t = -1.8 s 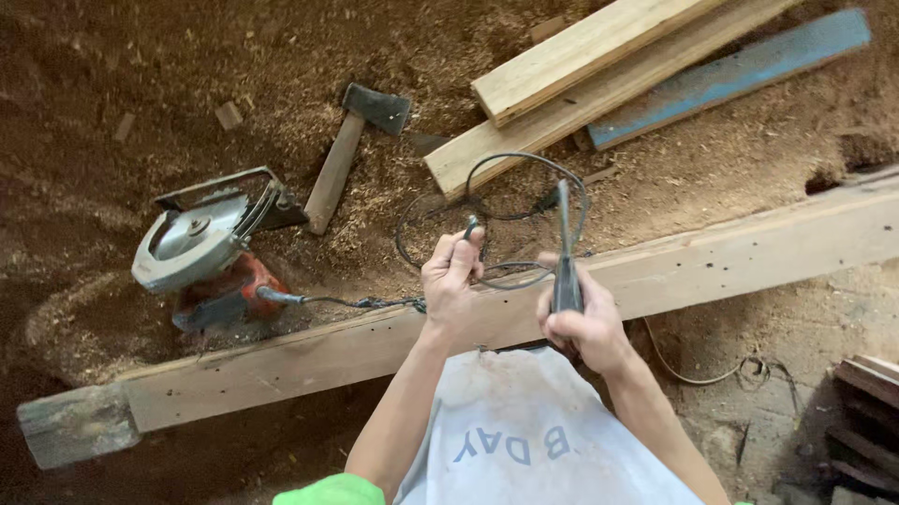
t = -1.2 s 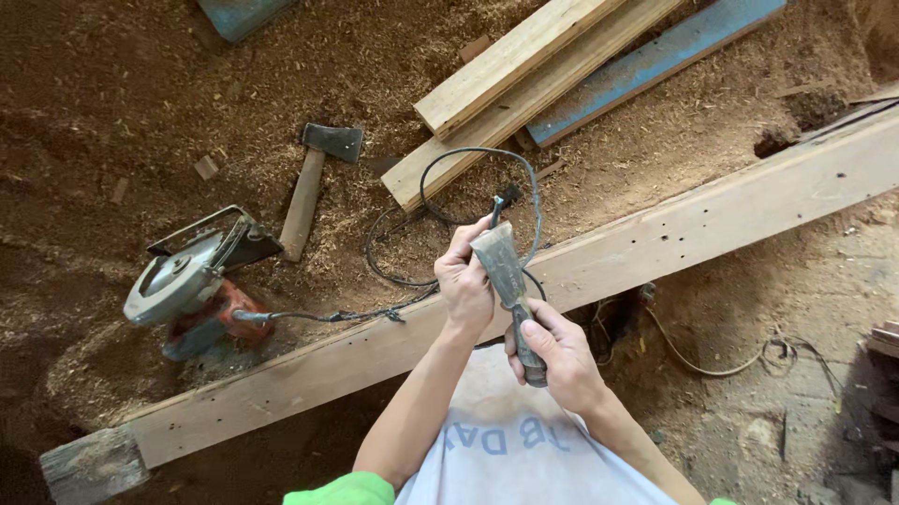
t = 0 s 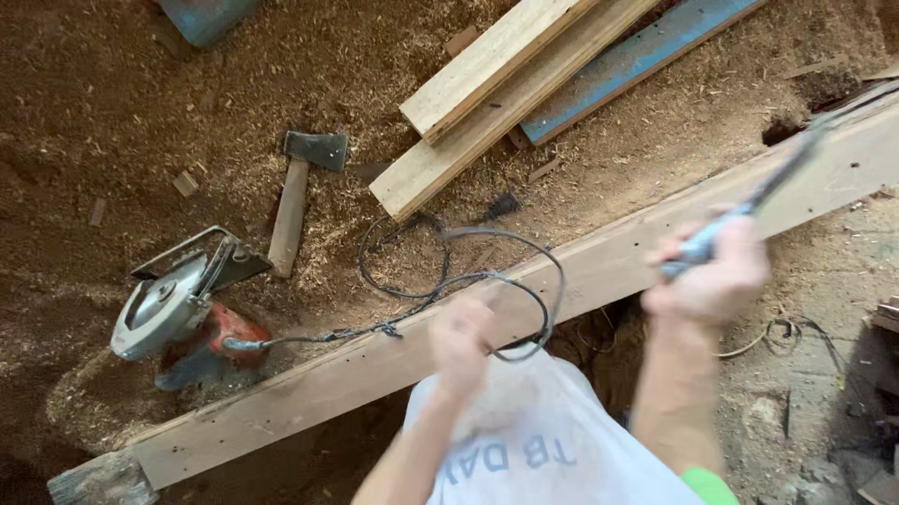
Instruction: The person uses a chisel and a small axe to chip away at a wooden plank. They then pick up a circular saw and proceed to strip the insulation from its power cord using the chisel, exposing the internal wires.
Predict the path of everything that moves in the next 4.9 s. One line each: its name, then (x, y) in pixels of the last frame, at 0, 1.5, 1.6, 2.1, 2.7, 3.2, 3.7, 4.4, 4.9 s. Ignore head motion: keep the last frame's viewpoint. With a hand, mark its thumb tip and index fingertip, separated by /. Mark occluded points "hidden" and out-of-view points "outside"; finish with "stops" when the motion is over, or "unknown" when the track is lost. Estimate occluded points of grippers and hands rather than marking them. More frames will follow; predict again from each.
wide-bladed metal chisel: (744, 210) (522, 319) (522, 317) (514, 325) (513, 333) (522, 330) (526, 324) (516, 313) (514, 316)
black power cord with plug: (471, 274) (461, 261) (461, 260) (454, 262) (446, 251) stops
left hand: (476, 289)/(486, 282) (493, 270)/(513, 267) (492, 273)/(512, 269) (459, 292)/(487, 281) (472, 277)/(481, 259) (486, 274)/(486, 254) (490, 283)/(494, 272) (477, 273)/(494, 264) (472, 286)/(489, 276)
right hand: (718, 221)/(690, 215) (532, 323)/(509, 332) (533, 326)/(510, 335) (526, 334)/(510, 337) (526, 335)/(512, 352) (530, 332)/(516, 348) (532, 333)/(517, 343) (522, 316)/(508, 332) (525, 321)/(509, 336)

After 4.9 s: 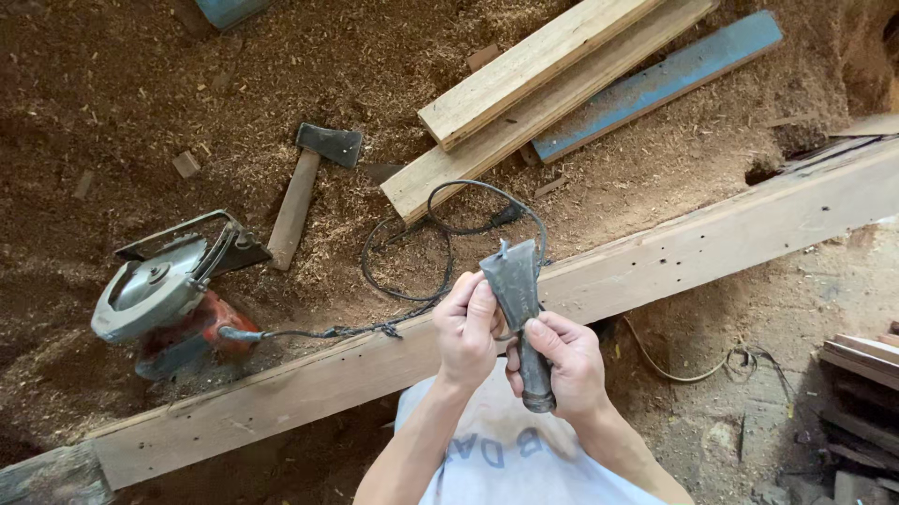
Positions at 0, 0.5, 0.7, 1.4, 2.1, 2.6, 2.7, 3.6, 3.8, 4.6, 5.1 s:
wide-bladed metal chisel: (524, 320) (511, 350) (521, 345) (612, 270) (512, 338) (656, 264) (782, 247) (517, 337) (516, 336) (571, 228) (550, 220)
black power cord with plug: (461, 252) (460, 258) (464, 253) (463, 266) (460, 252) (472, 268) (465, 282) (458, 250) (458, 250) (460, 251) (463, 258)
left hand: (486, 287)/(503, 279) (484, 292)/(506, 281) (490, 295)/(512, 288) (453, 297)/(474, 292) (471, 286)/(486, 269) (458, 322)/(479, 308) (435, 315)/(457, 300) (473, 282)/(483, 266) (473, 284)/(486, 271) (475, 266)/(491, 265) (493, 283)/(501, 298)
right hand: (536, 325)/(517, 340) (524, 341)/(499, 341) (525, 332)/(503, 335) (627, 259)/(619, 294) (516, 322)/(496, 328) (682, 242)/(661, 265) (798, 203)/(761, 222) (518, 316)/(497, 319) (516, 322)/(497, 326) (560, 223)/(559, 226) (510, 285)/(509, 276)

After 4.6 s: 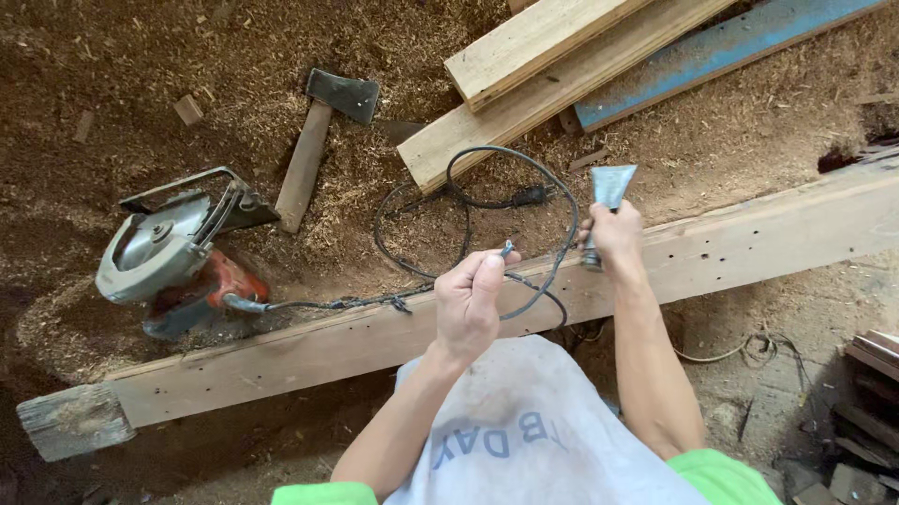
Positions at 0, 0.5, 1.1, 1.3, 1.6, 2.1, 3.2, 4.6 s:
wide-bladed metal chisel: (604, 213) (585, 210) (585, 210) (585, 210) (585, 210) (585, 210) (585, 210) (565, 197)
black power cord with plug: (480, 238) (483, 247) (487, 264) (489, 266) (495, 267) (491, 244) (493, 246) (505, 239)
left hand: (495, 259)/(513, 257) (513, 281)/(518, 294) (520, 300)/(522, 325) (521, 290)/(528, 315) (532, 290)/(544, 311) (528, 268)/(538, 280) (561, 290)/(546, 301) (532, 282)/(525, 282)
right hand: (592, 206)/(591, 208) (532, 284)/(531, 273) (536, 320)/(548, 302) (540, 318)/(548, 316) (546, 326)/(559, 317) (537, 303)/(543, 308) (569, 291)/(571, 290) (534, 217)/(556, 209)

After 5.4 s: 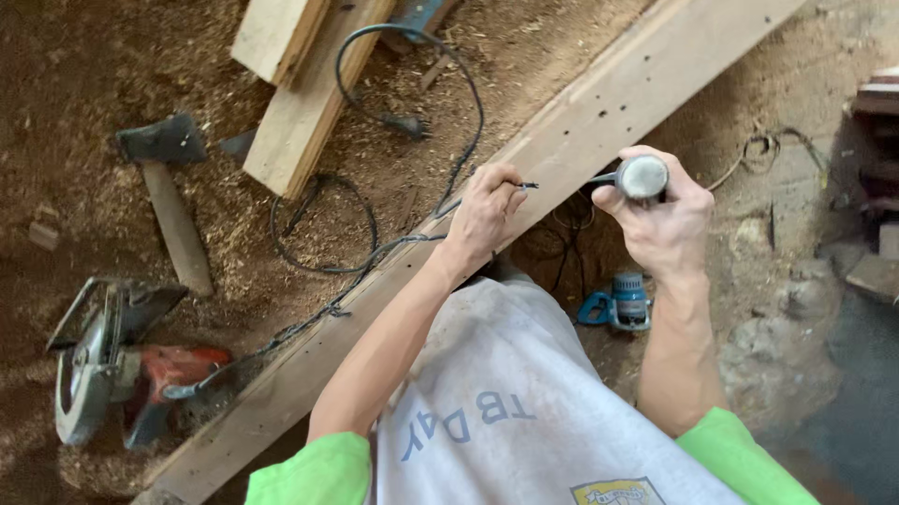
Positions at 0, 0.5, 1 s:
wide-bladed metal chisel: (627, 178) (641, 207) (597, 212)
black power cord with plug: (428, 203) (443, 227) (443, 220)
right hand: (599, 187)/(632, 160) (637, 189)/(658, 188) (595, 191)/(610, 199)

